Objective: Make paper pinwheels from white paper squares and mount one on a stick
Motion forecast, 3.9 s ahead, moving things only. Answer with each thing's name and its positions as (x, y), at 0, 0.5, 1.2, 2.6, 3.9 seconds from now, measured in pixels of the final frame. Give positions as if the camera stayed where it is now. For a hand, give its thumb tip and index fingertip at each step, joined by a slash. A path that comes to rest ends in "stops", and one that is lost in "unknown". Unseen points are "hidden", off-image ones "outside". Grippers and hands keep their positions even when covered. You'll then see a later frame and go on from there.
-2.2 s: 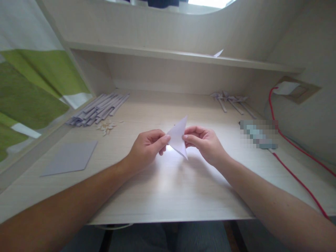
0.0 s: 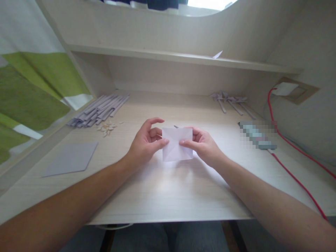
creased white paper square: (177, 143) (174, 152) (169, 142) (154, 125) (156, 126)
black-handled scissors: (184, 132) (184, 132) (190, 137) (179, 145) (178, 149)
left hand: (170, 141)/(165, 126) (173, 147)/(172, 148) (169, 141)/(169, 138) (156, 126)/(152, 133) (155, 130)/(154, 134)
right hand: (179, 142)/(180, 134) (178, 139)/(182, 147) (197, 141)/(198, 143) (176, 157)/(183, 157) (175, 165)/(182, 161)

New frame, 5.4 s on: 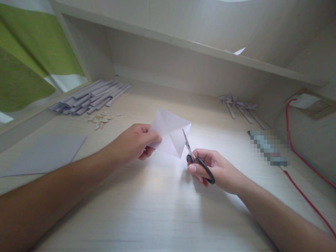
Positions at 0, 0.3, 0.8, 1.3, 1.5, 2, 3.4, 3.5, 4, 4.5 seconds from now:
creased white paper square: (169, 133) (167, 123) stops
left hand: (164, 139)/(152, 146) (164, 131)/(155, 142) (164, 130)/(157, 141) (165, 131)/(157, 142) (165, 131)/(157, 142) (165, 130)/(155, 141) (166, 131)/(155, 142) (165, 131)/(155, 142) stops
right hand: (185, 173)/(193, 170) (185, 175)/(192, 171) (185, 177)/(192, 173) (185, 178)/(192, 173) (185, 179)/(192, 173) (185, 178)/(192, 173) (185, 178)/(194, 174) (185, 178)/(195, 174) (184, 176)/(197, 174) (184, 173)/(199, 173)

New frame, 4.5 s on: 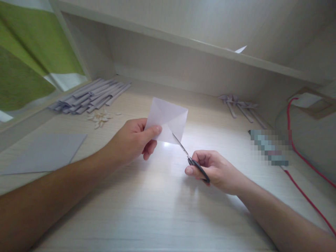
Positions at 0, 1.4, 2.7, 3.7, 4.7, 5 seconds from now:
creased white paper square: (167, 121) (171, 128) (159, 112) (184, 149) (170, 121) (169, 120)
black-handled scissors: (190, 159) (190, 158) (190, 160) (217, 138) (189, 162) (189, 162)
left hand: (163, 130)/(154, 142) (167, 135)/(155, 151) (156, 121)/(150, 125) (176, 156)/(170, 167) (161, 126)/(155, 138) (161, 126)/(155, 138)
right hand: (183, 173)/(198, 173) (183, 172)/(197, 173) (184, 175)/(199, 173) (195, 151)/(197, 148) (182, 183)/(189, 176) (182, 183)/(192, 177)

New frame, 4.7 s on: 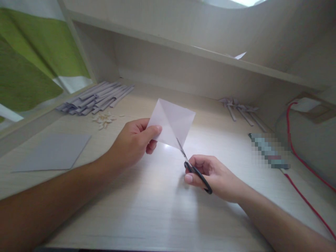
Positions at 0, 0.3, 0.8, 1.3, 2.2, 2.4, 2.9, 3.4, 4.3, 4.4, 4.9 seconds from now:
creased white paper square: (171, 124) (171, 123) (170, 122) (169, 123) (174, 130) (174, 130) (174, 130) (157, 112) (179, 152) (178, 155) (185, 150)
black-handled scissors: (189, 164) (189, 163) (189, 162) (189, 162) (189, 161) (189, 161) (189, 160) (195, 155) (205, 145) (206, 144) (213, 142)
left hand: (163, 129)/(157, 140) (163, 129)/(157, 139) (164, 128)/(157, 139) (163, 128)/(156, 138) (167, 136)/(158, 148) (167, 135)/(158, 148) (167, 135)/(159, 147) (154, 121)/(149, 129) (174, 144)/(167, 148) (174, 146)/(167, 150) (178, 158)/(174, 164)
right hand: (182, 183)/(189, 177) (182, 183)/(192, 178) (182, 179)/(194, 177) (181, 176)/(196, 179) (182, 175)/(193, 176) (182, 175)/(195, 177) (181, 174)/(195, 176) (186, 166)/(197, 168) (191, 157)/(195, 162) (192, 155)/(194, 158) (196, 152)/(198, 156)

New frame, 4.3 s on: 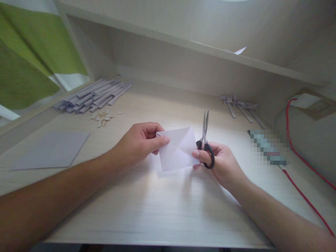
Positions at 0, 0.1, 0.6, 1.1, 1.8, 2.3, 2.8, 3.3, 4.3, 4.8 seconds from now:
creased white paper square: (178, 149) (177, 152) (184, 146) (171, 122) (169, 120) (168, 119) (168, 119) (169, 120) (173, 125) (174, 125)
black-handled scissors: (204, 141) (205, 141) (211, 138) (200, 141) (190, 157) stops
left hand: (173, 141)/(166, 145) (173, 143)/(166, 147) (177, 155)/(174, 161) (166, 130)/(159, 140) (163, 126)/(158, 137) (164, 125)/(156, 137) (162, 125)/(156, 136) (165, 127)/(158, 138) (167, 131)/(159, 144) (168, 132)/(159, 144)
right hand: (190, 153)/(194, 159) (191, 152)/(193, 155) (195, 148)/(197, 152) (190, 150)/(191, 157) (184, 173)/(194, 176) (184, 173)/(195, 176) (183, 171)/(197, 174) stops

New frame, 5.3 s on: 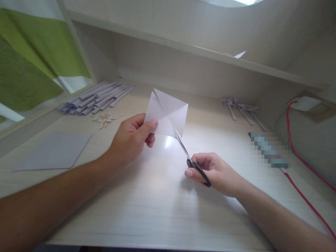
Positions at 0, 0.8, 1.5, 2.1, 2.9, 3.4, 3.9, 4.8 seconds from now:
creased white paper square: (166, 115) (173, 125) (179, 155) (179, 137) (170, 122) stops
black-handled scissors: (190, 160) (202, 144) (205, 146) (206, 144) (190, 163) stops
left hand: (160, 123)/(156, 132) (165, 130)/(158, 141) (175, 144)/(167, 151) (173, 144)/(164, 157) (164, 129)/(157, 144) stops
right hand: (182, 177)/(196, 178) (192, 151)/(198, 161) (191, 162)/(197, 167) (191, 156)/(194, 159) (183, 181)/(195, 182) (182, 178)/(194, 181) (182, 176)/(195, 180) (182, 174)/(196, 180)

